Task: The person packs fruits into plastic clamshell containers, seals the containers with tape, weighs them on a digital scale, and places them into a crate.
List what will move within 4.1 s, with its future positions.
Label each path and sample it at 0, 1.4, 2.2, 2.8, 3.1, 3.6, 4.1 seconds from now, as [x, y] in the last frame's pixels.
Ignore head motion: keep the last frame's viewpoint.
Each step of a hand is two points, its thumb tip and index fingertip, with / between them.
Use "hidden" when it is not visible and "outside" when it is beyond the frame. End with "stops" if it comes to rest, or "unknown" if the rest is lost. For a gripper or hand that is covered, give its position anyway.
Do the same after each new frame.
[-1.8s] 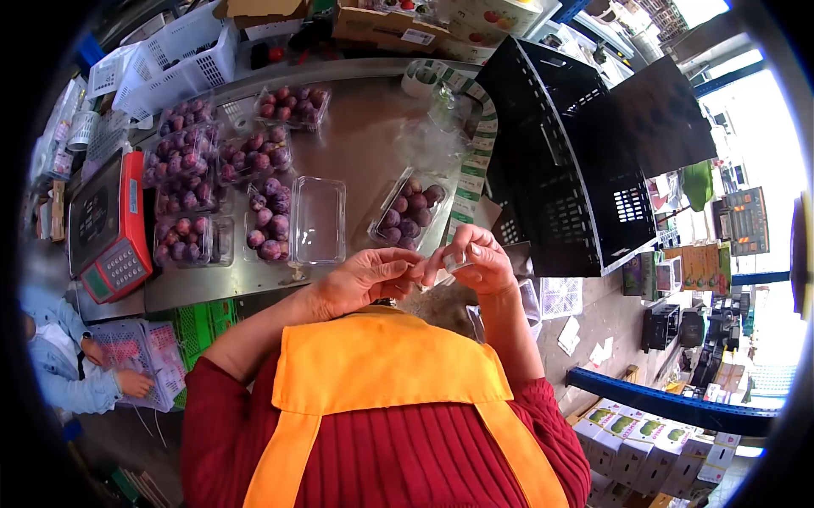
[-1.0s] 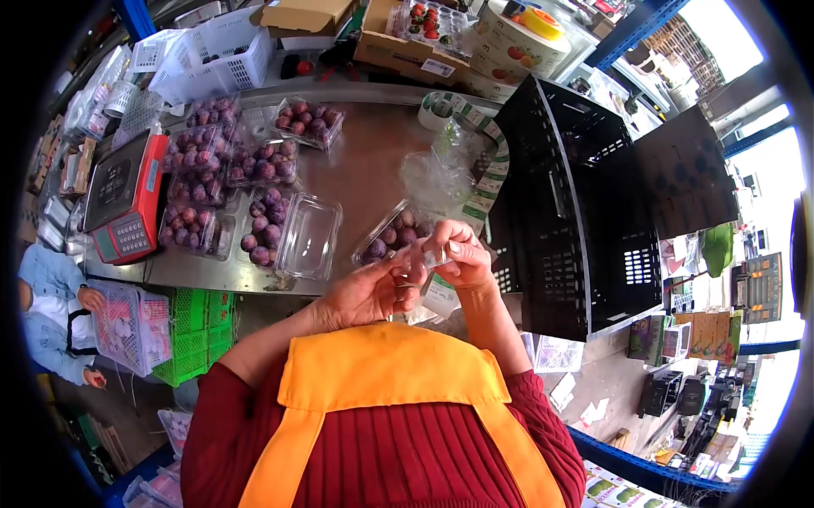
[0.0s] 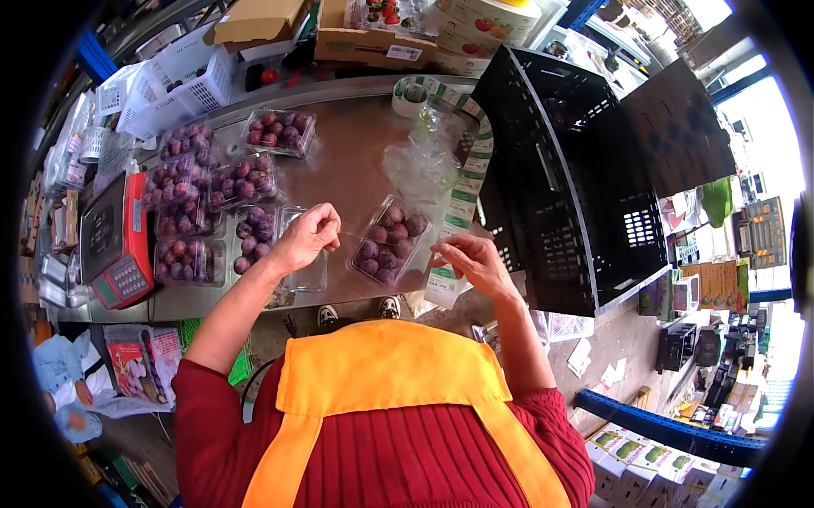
clear clamshell of plums: [389, 243] [399, 239] [360, 266] [336, 281] [346, 282] [348, 294] [314, 290]
small roll of clear tape: [441, 254] [436, 249] hidden hidden [411, 266] [434, 266] [379, 284]
left hand: [340, 223]/[335, 231] [389, 243]/[389, 226] [309, 269]/[361, 263] [280, 280]/[310, 231] [323, 269]/[342, 251] [337, 295]/[346, 253] [307, 313]/[291, 254]
right hand: [442, 246]/[438, 251] [427, 242]/[426, 244] [415, 258]/[418, 215] [360, 271]/[358, 255] [397, 242]/[388, 231] [414, 290]/[406, 284] [360, 281]/[367, 279]

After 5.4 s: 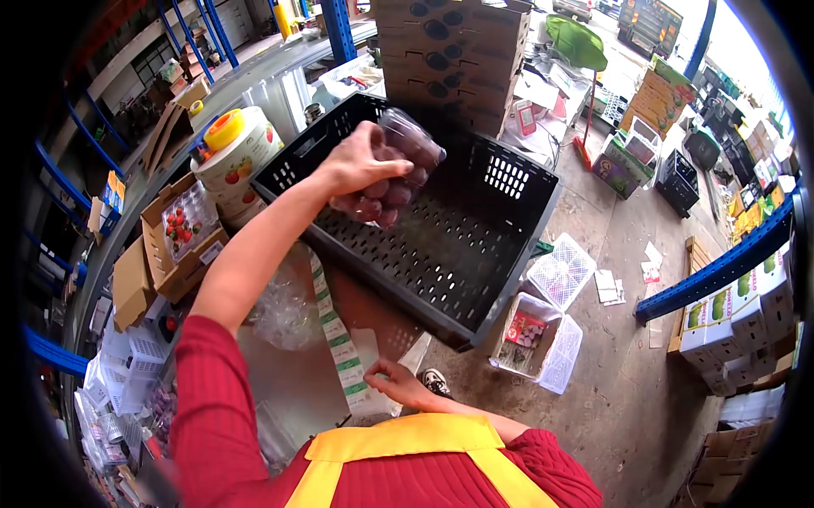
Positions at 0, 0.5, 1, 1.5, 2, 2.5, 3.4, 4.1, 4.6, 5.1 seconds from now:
clear clamshell of plums: [389, 171] [384, 178] [370, 195] stops
open clamshell of plums: [215, 453] [215, 453] [215, 453] [225, 459] [244, 449] [223, 472] [155, 481] stops
clear clamshell of plums: [216, 476] [216, 476] [216, 476] [216, 476] [216, 476] [216, 476] [216, 476] [257, 448] [241, 447] [241, 447]
small roll of clear tape: hidden hidden hidden [285, 402] [301, 403] [298, 386] [267, 428] [256, 422] [264, 457] [282, 438]
left hand: [403, 167]/[382, 140] [416, 170]/[421, 156] [294, 302]/[282, 286] [248, 480]/[226, 472] [253, 463]/[255, 469] [235, 493]/[243, 500] [183, 485]/[184, 488] [263, 468]/[258, 469] [258, 457]/[261, 449] [215, 429]/[216, 430]
right hand: [366, 379]/[369, 378] [414, 366]/[408, 359] [341, 379]/[337, 370] [279, 406]/[276, 394] [293, 409]/[290, 396] [294, 394]/[290, 383] [257, 430]/[256, 417] [251, 422]/[248, 414] [264, 459]/[257, 452] [281, 442]/[279, 429]

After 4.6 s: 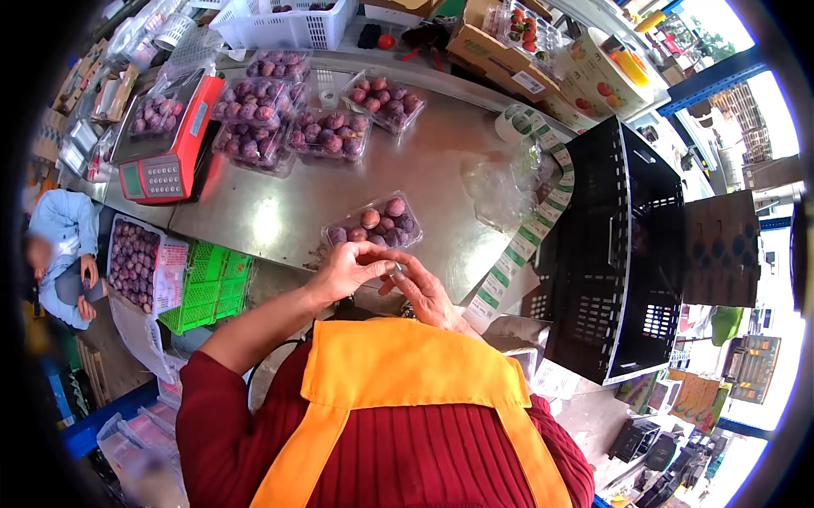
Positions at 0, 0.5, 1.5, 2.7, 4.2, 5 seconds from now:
clear clamshell of plums: [373, 229] [373, 229] [383, 231] [386, 276] [434, 291] [674, 301]
small roll of clear tape: [394, 272] [422, 272] [411, 252] hidden hidden hidden
left hand: [390, 265]/[396, 259] [356, 176]/[351, 176] [365, 236]/[378, 219] [372, 254]/[403, 236] [452, 320]/[458, 248] [687, 323]/[699, 293]
right hand: [398, 276]/[389, 256] [420, 276]/[426, 261] [405, 247]/[401, 247] [423, 267]/[417, 272] [452, 268]/[445, 276] [543, 345]/[536, 338]

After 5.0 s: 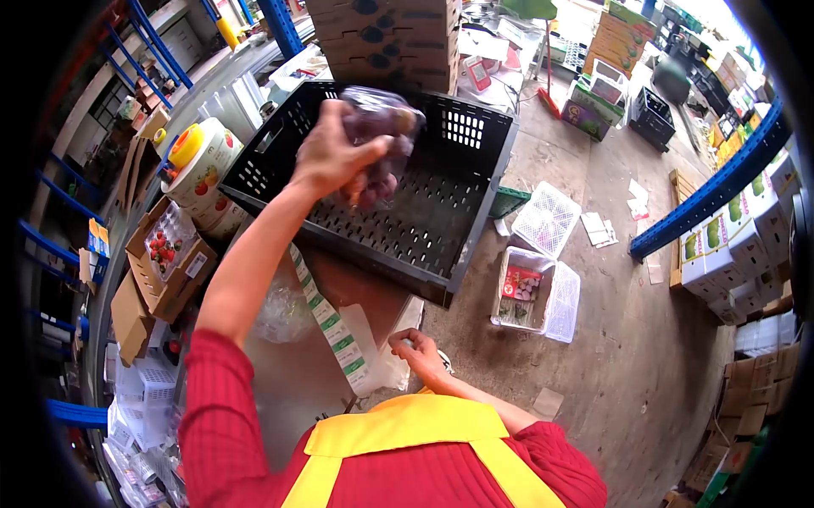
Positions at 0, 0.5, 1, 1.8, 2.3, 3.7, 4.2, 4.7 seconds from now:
clear clamshell of plums: [375, 147] [376, 166] stops
clear clamshell of plums: [219, 422] [219, 422] [219, 422] [250, 431] [252, 435] [235, 442] [271, 456] [264, 450]
small roll of clear tape: hidden [438, 330] [365, 359] [269, 427] [283, 442] [275, 417] hidden hidden
left hand: [381, 144]/[348, 118] [405, 161]/[413, 145] [307, 217]/[292, 191] [274, 441]/[235, 440] [261, 452]/[264, 451] [231, 469]/[236, 448] [240, 458]/[254, 442] [236, 454]/[249, 428]
right hand: [393, 343]/[391, 341] [428, 333]/[426, 331] [360, 348]/[356, 352] [265, 425]/[262, 424] [276, 448]/[262, 430] [262, 422]/[264, 403] [248, 430]/[265, 431] [252, 415]/[265, 412]

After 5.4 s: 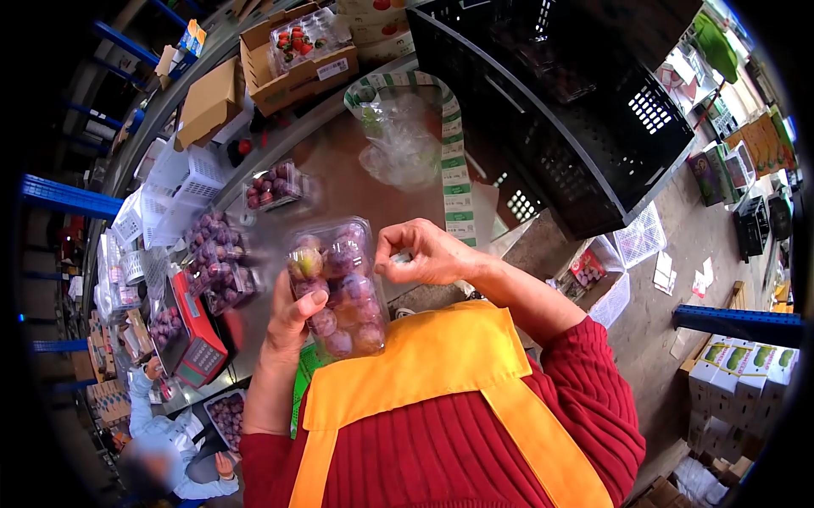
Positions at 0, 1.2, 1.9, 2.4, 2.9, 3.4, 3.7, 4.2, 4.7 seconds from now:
clear clamshell of plums: [337, 288] [642, 115] [581, 107] [595, 112] stops
clear clamshell of plums: [273, 185] [273, 185] [273, 185] [273, 185] [295, 204] [311, 248] [311, 248] [332, 252] [325, 249]
small roll of clear tape: [401, 259] hidden [553, 256] [477, 243] [395, 257] [343, 283] [345, 281] [368, 253] [364, 251]
left hand: [322, 296]/[330, 255] [672, 121]/[662, 74] [614, 128]/[621, 117] [361, 124]/[337, 96] [296, 236]/[267, 204] [339, 285]/[339, 280] [333, 281]/[334, 282] [312, 239]/[310, 237] [313, 263]/[318, 252]
right hand: [386, 273]/[387, 269] [518, 232]/[513, 229] [550, 253]/[549, 249] [476, 234]/[474, 233] [390, 249]/[390, 250] [344, 285]/[336, 276] [343, 284]/[335, 269] [353, 252]/[365, 252] [349, 249]/[358, 249]

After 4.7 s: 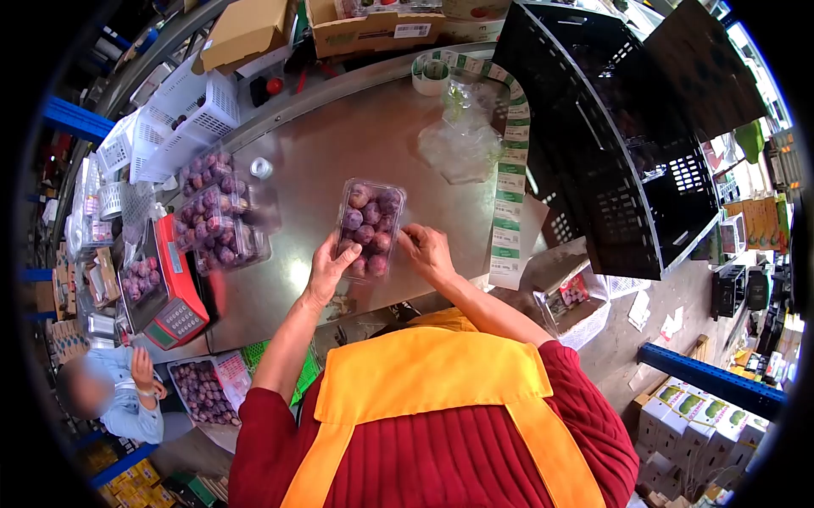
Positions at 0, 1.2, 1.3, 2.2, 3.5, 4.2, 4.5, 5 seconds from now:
clear clamshell of plums: [369, 229] [424, 284] [426, 285] [374, 227] [341, 296] [309, 241] stops
small roll of clear tape: [411, 240] [492, 268] [509, 270] [467, 249] [457, 43] [506, 313] hidden hidden
left hand: [355, 244]/[358, 230] [414, 274]/[425, 261] [414, 276]/[423, 259] [394, 248]/[359, 203] [318, 310]/[328, 289] [354, 222]/[450, 242] [411, 213]/[437, 214] [429, 206]/[441, 211]
right hand: [396, 234]/[401, 235] [481, 260]/[479, 252] [495, 266]/[482, 262] [451, 254]/[456, 250] [440, 24]/[441, 31] [504, 303]/[497, 297] [511, 354]/[510, 353] [493, 358]/[494, 358]

